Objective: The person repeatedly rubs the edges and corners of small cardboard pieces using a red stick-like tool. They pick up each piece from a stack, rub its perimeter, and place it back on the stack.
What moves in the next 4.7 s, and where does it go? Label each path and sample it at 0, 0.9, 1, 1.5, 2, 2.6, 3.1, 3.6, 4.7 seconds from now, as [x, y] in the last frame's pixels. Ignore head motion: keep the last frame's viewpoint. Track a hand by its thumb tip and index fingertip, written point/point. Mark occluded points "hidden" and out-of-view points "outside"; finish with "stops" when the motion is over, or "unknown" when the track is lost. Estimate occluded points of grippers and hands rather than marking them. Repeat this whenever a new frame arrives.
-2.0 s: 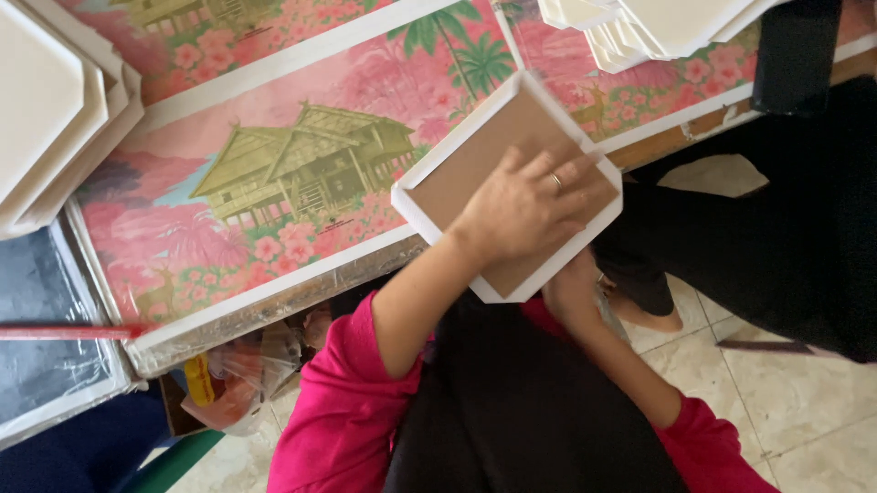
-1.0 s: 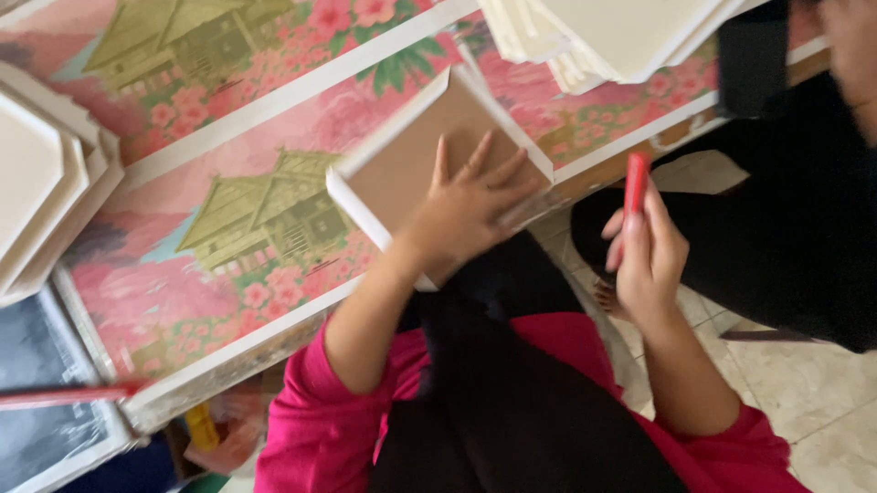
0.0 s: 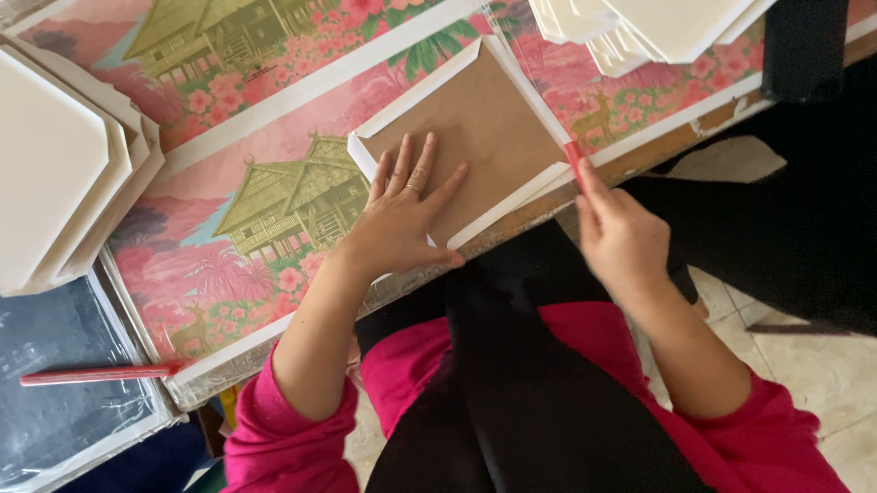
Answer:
red stick tool: [575, 164] [482, 305] [479, 301] [548, 192] [765, 140] [721, 171] [679, 200] [637, 229] [622, 189]
cream-covered cardboard piece: [463, 148] [315, 165] [252, 162] [413, 174] outside stops
cream-covered cardboard piece: [41, 157] [41, 157] [41, 157] [41, 157] [41, 157] [32, 155] [70, 138] [332, 149] [469, 174]
left hand: [471, 271]/[466, 170] [309, 256]/[311, 236] [254, 249]/[241, 234] [387, 248]/[371, 227] [328, 251]/[321, 231] [71, 202]/[67, 183] outside [403, 132]/[388, 93] [527, 217]/[519, 197]
right hand: [569, 213]/[568, 177] [480, 325]/[487, 315] [480, 314]/[474, 303] [514, 223]/[523, 195] [767, 86]/[755, 101] [760, 151]/[744, 183] [781, 140]/[769, 158] [627, 238]/[612, 226] [599, 206]/[601, 198]

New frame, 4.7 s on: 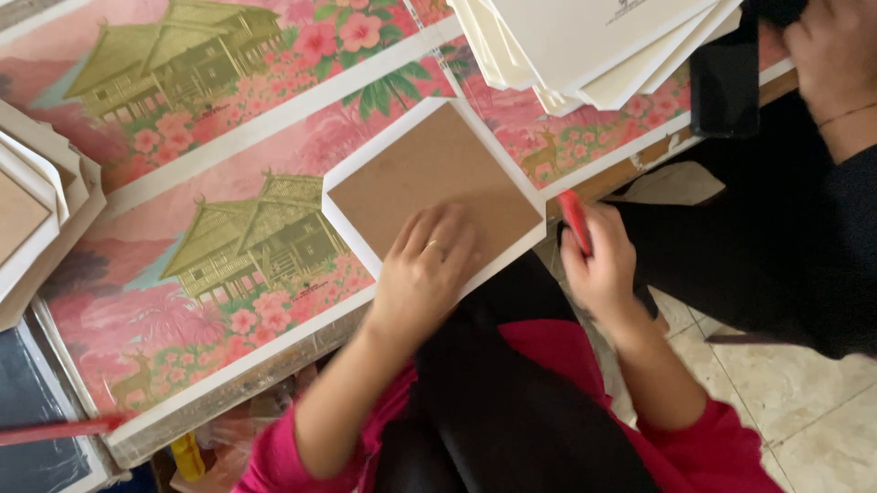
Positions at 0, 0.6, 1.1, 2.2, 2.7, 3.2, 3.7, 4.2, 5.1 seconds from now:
red stick tool: [575, 223] [544, 214] [536, 206] [474, 330] [571, 237] [554, 261] [538, 284] [574, 197] [483, 216]
cream-covered cardboard piece: [434, 203] [425, 195] [430, 172] [410, 166] [349, 135] [440, 227] [444, 229] [416, 171] [413, 169]
left hand: [484, 254]/[476, 234] [502, 287]/[500, 202] [486, 236]/[501, 183] [432, 255]/[393, 211] [299, 225]/[288, 204] [479, 293]/[467, 276] [521, 242]/[534, 202] [501, 235]/[518, 190] [422, 247]/[445, 190]
right hand: [555, 239]/[556, 232] [513, 234]/[521, 200] [531, 249]/[529, 216] [478, 350]/[462, 317] [557, 273]/[551, 254] [527, 284]/[522, 268] [491, 292]/[501, 265] [568, 237]/[569, 198] [484, 253]/[477, 218]

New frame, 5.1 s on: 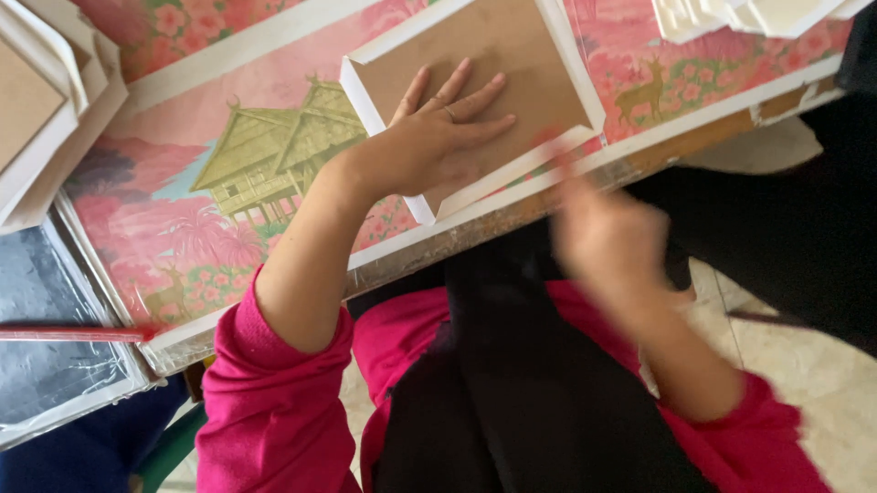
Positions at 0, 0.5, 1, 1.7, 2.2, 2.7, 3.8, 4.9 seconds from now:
red stick tool: [559, 159] [518, 264] [615, 244] [785, 210] [790, 205] hidden [604, 283] [518, 192]
cream-covered cardboard piece: [473, 93] [428, 80] [486, 258] [756, 3] stops
cream-covered cardboard piece: [22, 110] [22, 110] [22, 110] [22, 110] outside [124, 95] [508, 122] [470, 86]
left hand: [481, 187]/[517, 123] [389, 141]/[427, 111] [446, 208]/[465, 178] [125, 182]/[150, 167] outside [41, 182]/[71, 213] [619, 182]/[608, 110] [494, 192]/[520, 102]
right hand: [551, 202]/[552, 160] [528, 291]/[516, 276] [564, 269]/[562, 258] [837, 130]/[822, 115] [792, 168]/[784, 161] [790, 180]/[797, 157] [555, 290]/[553, 272] [549, 199]/[543, 164]

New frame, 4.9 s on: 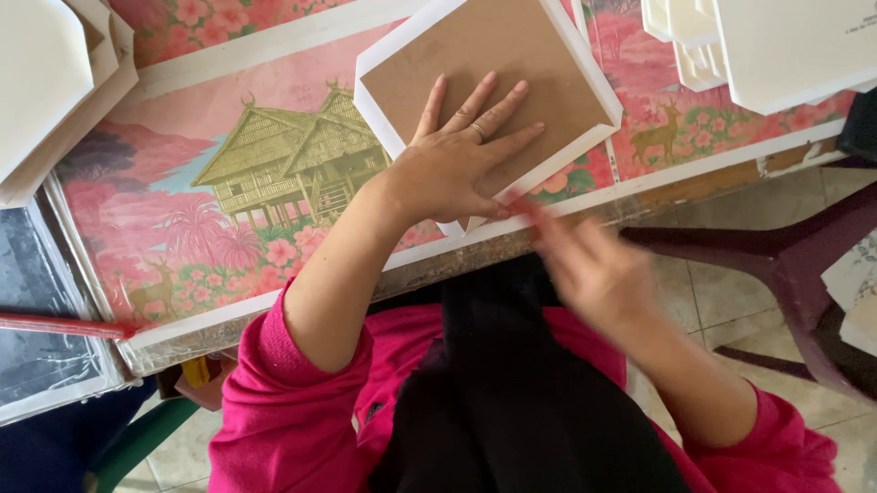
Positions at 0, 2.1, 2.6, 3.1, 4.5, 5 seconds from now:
red stick tool: [532, 216] [662, 211] [558, 224] [545, 207] [872, 138] [810, 223]
cream-covered cardboard piece: [486, 103] [482, 177] [463, 159] [454, 165] outside [850, 101]
cream-covered cardboard piece: [30, 75] [30, 75] [30, 75] [30, 75] [30, 75] outside
left hand: [507, 214]/[542, 126] [571, 222]/[602, 165] [530, 231]/[559, 165] [468, 203]/[503, 166] [366, 231]/[368, 214] [64, 159]/[18, 105]
right hand: [562, 226]/[560, 191] [656, 253]/[645, 254] [584, 246]/[582, 212] [550, 245]/[548, 206] outside [777, 206]/[763, 220]

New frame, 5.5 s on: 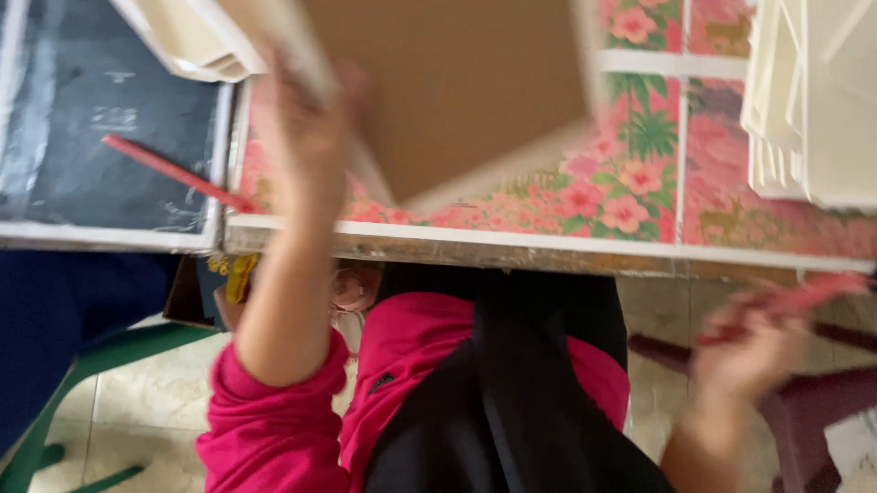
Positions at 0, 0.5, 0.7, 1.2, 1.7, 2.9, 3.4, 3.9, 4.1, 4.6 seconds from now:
red stick tool: [788, 304] [668, 324] [620, 327] [505, 335] [654, 249] [685, 330] [775, 289] [650, 272] [680, 251] [640, 260]
cream-covered cardboard piece: [438, 82] [589, 205] [628, 231] [637, 197] [621, 157] [654, 218] [659, 186] [665, 166] [669, 153] [662, 143]
left hand: [348, 80]/[272, 42] [621, 275]/[623, 257] [651, 309]/[667, 282] [674, 275]/[702, 255] [590, 258]/[651, 212] [629, 295]/[625, 281] [646, 287]/[694, 227] [638, 258]/[680, 217] [585, 255]/[610, 192] [581, 235]/[607, 202]
right hand: [747, 319]/[756, 290] [660, 319]/[666, 311] [625, 316]/[630, 313] [520, 340]/[520, 323] [637, 285]/[654, 253] [690, 329]/[692, 318] [741, 293]/[769, 290] [665, 305]/[682, 268] [657, 288]/[675, 251] [639, 295]/[652, 257]

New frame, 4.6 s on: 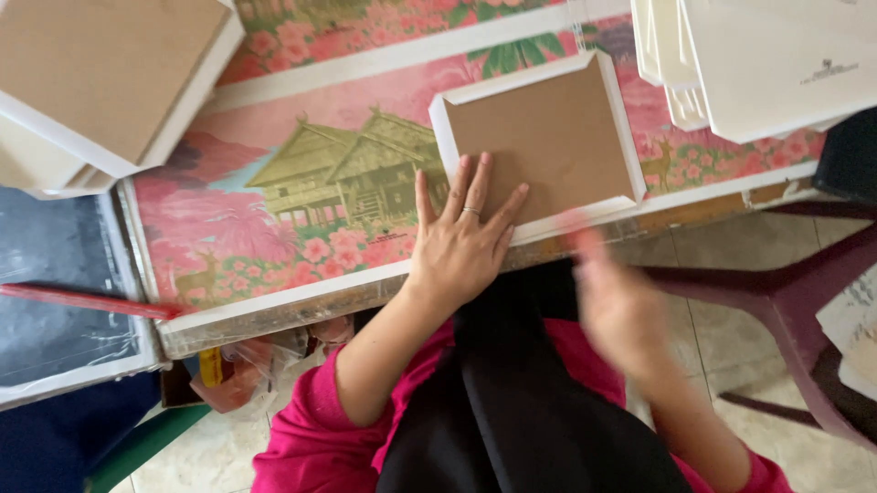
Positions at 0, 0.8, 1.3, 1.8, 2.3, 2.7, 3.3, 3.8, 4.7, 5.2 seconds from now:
red stick tool: [580, 236] [683, 245] [643, 198] [681, 204] [719, 211] [626, 280] [549, 287] [772, 219] [619, 239] [589, 241]
cream-covered cardboard piece: [537, 148] [574, 176] [511, 136] [723, 84] stops
cream-covered cardboard piece: [107, 66] [107, 66] [107, 66] [92, 77] [124, 103] [472, 180] [445, 208] [406, 217] [513, 174] [526, 156]
left hand: [514, 228]/[529, 187] [457, 234]/[461, 226] [453, 222]/[460, 204] [148, 134]/[145, 115] [42, 142]/[42, 172] [443, 221]/[461, 195] [534, 245]/[542, 204] [459, 297]/[469, 281] [545, 245]/[539, 247] [553, 215]/[555, 204]
right hand: [589, 271]/[589, 230] [647, 262]/[648, 259] [590, 217]/[618, 201] [768, 191]/[740, 205] [697, 216]/[687, 206] [621, 274]/[612, 272] [544, 287]/[541, 283] [746, 232]/[719, 230] [590, 229]/[593, 219] [605, 268]/[609, 235]

